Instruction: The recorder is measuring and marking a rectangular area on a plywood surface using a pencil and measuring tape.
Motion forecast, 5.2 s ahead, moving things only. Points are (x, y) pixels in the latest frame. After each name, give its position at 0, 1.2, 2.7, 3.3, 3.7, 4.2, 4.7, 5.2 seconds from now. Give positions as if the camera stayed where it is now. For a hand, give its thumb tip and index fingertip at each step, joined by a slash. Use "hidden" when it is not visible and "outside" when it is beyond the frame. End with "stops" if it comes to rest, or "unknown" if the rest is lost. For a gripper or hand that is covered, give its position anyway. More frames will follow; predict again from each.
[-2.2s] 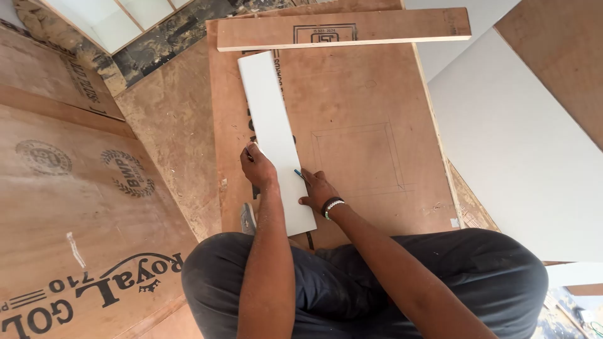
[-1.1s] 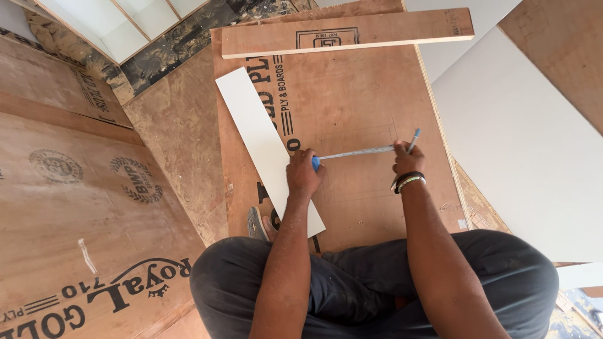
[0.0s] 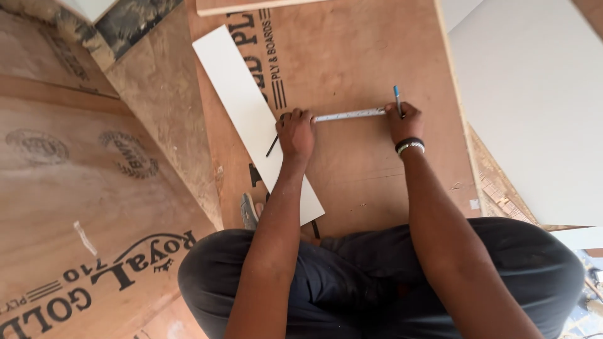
blue tape measure: (330, 118) (327, 110) (327, 106) (327, 106) (325, 110) (331, 136) (333, 148) (327, 141)
pencil with blue end: (399, 101) (432, 104) (418, 105) (448, 112) (448, 111) (455, 111) (454, 109) (451, 108)
left hand: (313, 119)/(309, 117) (311, 111)/(309, 112) (307, 111)/(307, 109) (308, 110)/(308, 108) (310, 112)/(309, 112) (312, 139)/(311, 137) (311, 139)/(311, 140) (315, 148)/(313, 147)
right hand: (386, 105)/(386, 108) (453, 94)/(422, 97) (401, 90)/(408, 95) (452, 92)/(441, 96) (450, 92)/(442, 100) (453, 95)/(449, 105) (451, 90)/(445, 97) (449, 88)/(440, 99)

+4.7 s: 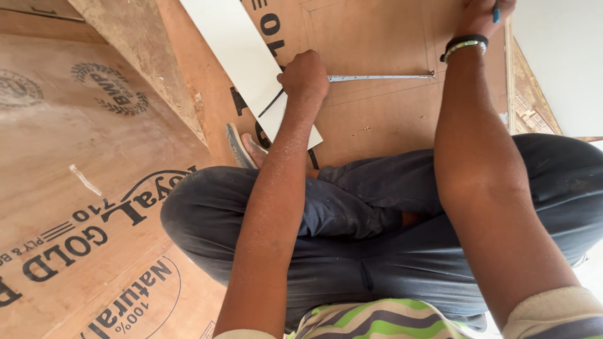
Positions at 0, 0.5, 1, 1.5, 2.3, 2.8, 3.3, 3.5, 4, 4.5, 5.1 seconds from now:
blue tape measure: (343, 78) (336, 70) (317, 33) (318, 30) (317, 27) (316, 30) (317, 30) (319, 34) (332, 56) (323, 41) (317, 31)
pencil with blue end: (497, 11) (493, 10) (417, 32) (419, 24) (415, 25) (427, 24) (410, 26) (408, 26) (420, 34) (402, 35) (392, 35)
left hand: (317, 70)/(316, 71) (321, 81)/(320, 80) (297, 33)/(299, 34) (301, 30)/(299, 34) (300, 30)/(299, 32) (300, 34)/(299, 34) (301, 32)/(301, 34) (304, 35)/(304, 36) (318, 55)/(316, 55) (304, 47)/(304, 46) (304, 32)/(304, 33)
right hand: outside outside (401, 16)/(404, 6) (407, 3)/(414, 11) (406, 3)/(417, 5) (404, 0)/(405, 13) (388, 8)/(397, 16) (388, 9)/(395, 11) (400, 22)/(401, 27) (386, 29)/(388, 13) (385, 11)/(397, 16)

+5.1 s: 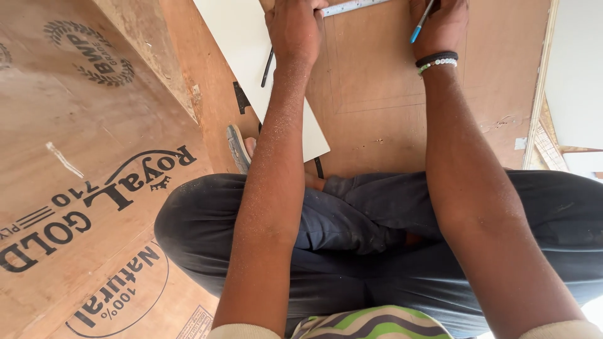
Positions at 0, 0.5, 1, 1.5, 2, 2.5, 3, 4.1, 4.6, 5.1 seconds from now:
blue tape measure: (336, 9) (338, 13) (341, 7) (339, 10) (339, 8) (341, 9) (343, 5) (344, 6) (342, 23) (340, 82)
pencil with blue end: (422, 21) (401, 25) (402, 19) (403, 15) (404, 13) outside (456, 1) (455, 2) (533, 13) (500, 12)
left hand: (320, 9)/(321, 11) (321, 9)/(322, 13) (327, 6)/(321, 7) (324, 14)/(321, 15) (323, 11)/(321, 11) (324, 10)/(322, 11) (323, 8)/(323, 7) (323, 7)/(324, 7) (325, 23)/(325, 22) (352, 56)/(349, 52)
right hand: outside outside/(392, 4) outside outside outside outside outside outside outside/(471, 6) outside

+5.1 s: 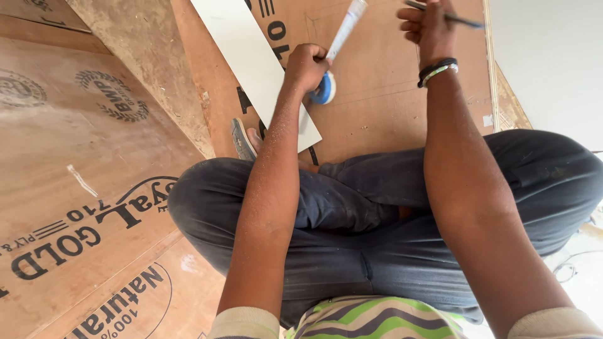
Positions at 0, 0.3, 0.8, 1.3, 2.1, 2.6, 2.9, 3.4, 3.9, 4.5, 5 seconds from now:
blue tape measure: (323, 87) (355, 85) (327, 70) (359, 31) (339, 7) (340, 15) (345, 39) (311, 92) (345, 68) (315, 92) (313, 94)
pencil with blue end: (445, 15) (397, 41) (375, 65) (429, 12) hidden hidden (496, 10) (491, 25) (496, 23) (437, 23) (414, 39)
left hand: (331, 63)/(329, 61) (351, 57)/(349, 57) (334, 49)/(332, 54) (345, 41)/(342, 44) (315, 16)/(311, 15) (314, 22)/(310, 22) (317, 39)/(315, 37) (323, 74)/(318, 67) (322, 57)/(323, 62) (315, 64)/(315, 59) (315, 74)/(313, 63)
right hand: (434, 1)/(419, 2) (372, 23)/(369, 24) (341, 68)/(343, 69) outside unknown

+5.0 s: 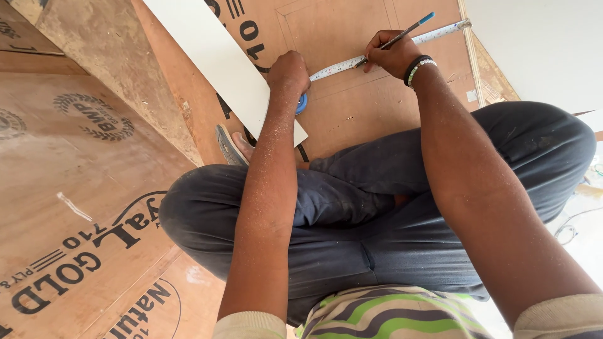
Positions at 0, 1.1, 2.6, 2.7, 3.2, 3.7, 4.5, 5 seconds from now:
white laminated board strip: (217, 57) (217, 57) (202, 34) (202, 30) outside (327, 55) outside (329, 7)
blue tape measure: (301, 102) (300, 102) outside stops
pencil with blue end: (396, 39) (392, 37) (413, 8) (414, 21) (365, 88) (386, 97) hidden hidden
left hand: (302, 82)/(298, 71) (306, 83)/(302, 76) (235, 35)/(179, 34) (230, 24)/(179, 26) outside (330, 67)/(317, 72) (358, 44)/(305, 26) (365, 64)/(314, 50)
right hand: (369, 52)/(370, 56) (366, 49)/(367, 56) outside outside (314, 71)/(322, 63) (348, 93)/(348, 98) (373, 13)/(374, 8) outside

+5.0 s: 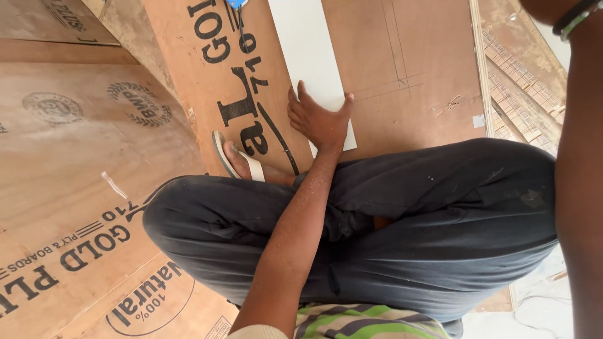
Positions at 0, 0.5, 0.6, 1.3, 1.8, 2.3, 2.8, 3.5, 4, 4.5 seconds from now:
pencil with blue end: hidden hidden hidden hidden hidden hidden (358, 29) (356, 46) (364, 82) (369, 90)
left hand: (351, 99)/(298, 85) (350, 99)/(299, 83) (350, 99)/(300, 83) (351, 99)/(303, 81) (351, 100)/(303, 83) (350, 103)/(301, 84) (352, 103)/(301, 86) (353, 105)/(302, 87) (354, 106)/(302, 89) (360, 107)/(302, 90)
right hand: (395, 11)/(394, 6) (421, 31)/(418, 29) (422, 32)/(419, 30) (434, 28)/(428, 31) unknown

